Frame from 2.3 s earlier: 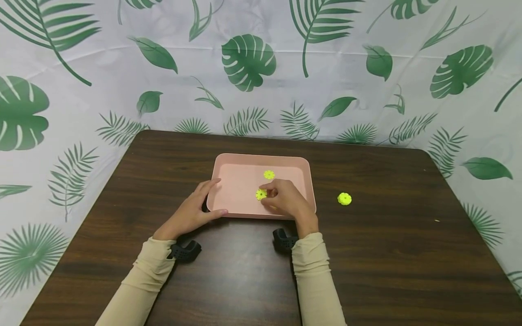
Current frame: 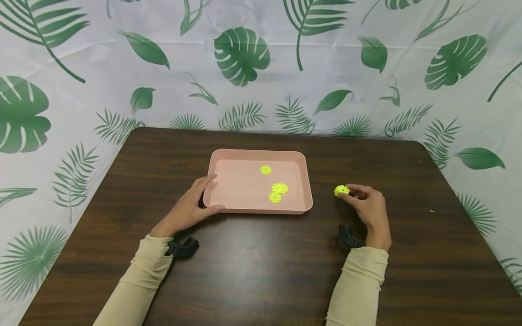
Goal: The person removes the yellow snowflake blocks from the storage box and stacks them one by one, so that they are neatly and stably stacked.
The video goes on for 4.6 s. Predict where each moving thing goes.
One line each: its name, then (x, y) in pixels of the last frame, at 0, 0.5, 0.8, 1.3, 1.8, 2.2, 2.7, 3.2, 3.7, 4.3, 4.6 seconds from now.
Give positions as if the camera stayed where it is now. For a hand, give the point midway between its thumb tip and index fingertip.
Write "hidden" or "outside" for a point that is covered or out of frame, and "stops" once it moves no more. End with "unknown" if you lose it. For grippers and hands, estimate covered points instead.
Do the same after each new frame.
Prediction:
right hand: (346, 190) (346, 191) (345, 191) (346, 188) (317, 170) (274, 167) (266, 170) (265, 173) (263, 174) (261, 177) (268, 175)

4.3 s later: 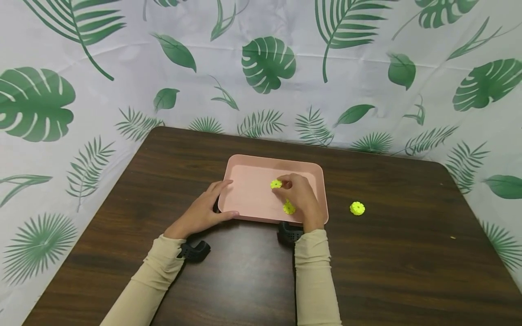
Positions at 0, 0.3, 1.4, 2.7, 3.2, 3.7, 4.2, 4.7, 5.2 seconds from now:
yellow snowflake block: (276, 184) (284, 181) (366, 202) (359, 204) stops
right hand: (278, 185) (286, 184) (367, 202) (361, 204) (361, 205) (361, 205) (368, 198) (328, 183) (293, 195)

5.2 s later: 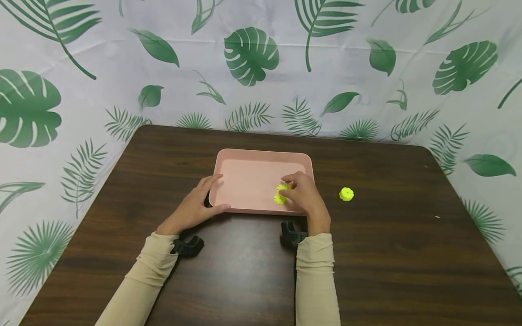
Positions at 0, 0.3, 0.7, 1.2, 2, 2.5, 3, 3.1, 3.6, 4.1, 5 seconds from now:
yellow snowflake block: (282, 189) (283, 189) (277, 186) (273, 184) (309, 172) (353, 187) (349, 190) stops
right hand: (283, 186) (285, 189) (279, 188) (275, 186) (311, 174) (355, 189) (352, 191) stops

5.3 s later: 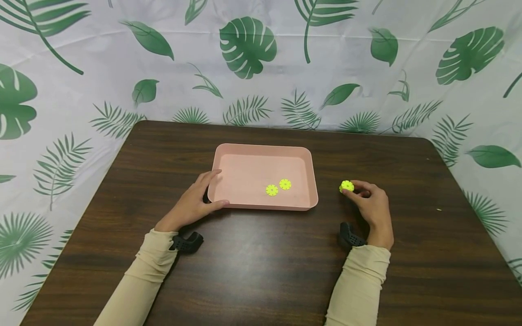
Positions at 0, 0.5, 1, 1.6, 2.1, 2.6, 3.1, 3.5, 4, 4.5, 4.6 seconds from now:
right hand: (349, 185) (348, 185) (349, 185) (306, 170) (272, 190) (270, 194) (268, 189) stops

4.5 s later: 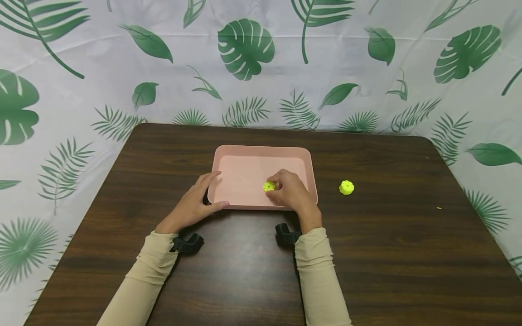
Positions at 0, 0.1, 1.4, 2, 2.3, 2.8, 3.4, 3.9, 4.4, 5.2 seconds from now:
yellow snowflake block: (268, 187) (268, 185) (354, 183) (349, 185) stops
right hand: (269, 188) (269, 187) (356, 182) (354, 183) (353, 183) (352, 183) (352, 183) (352, 183) (351, 182) (325, 168)

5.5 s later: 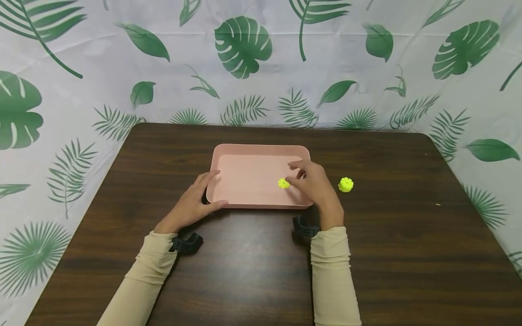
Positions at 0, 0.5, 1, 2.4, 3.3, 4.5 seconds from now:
yellow snowflake block: (284, 183) (283, 183) (279, 182) (344, 175) (348, 181) (347, 182)
right hand: (291, 173) (286, 187) (281, 182) (344, 175) (350, 180) (350, 181)

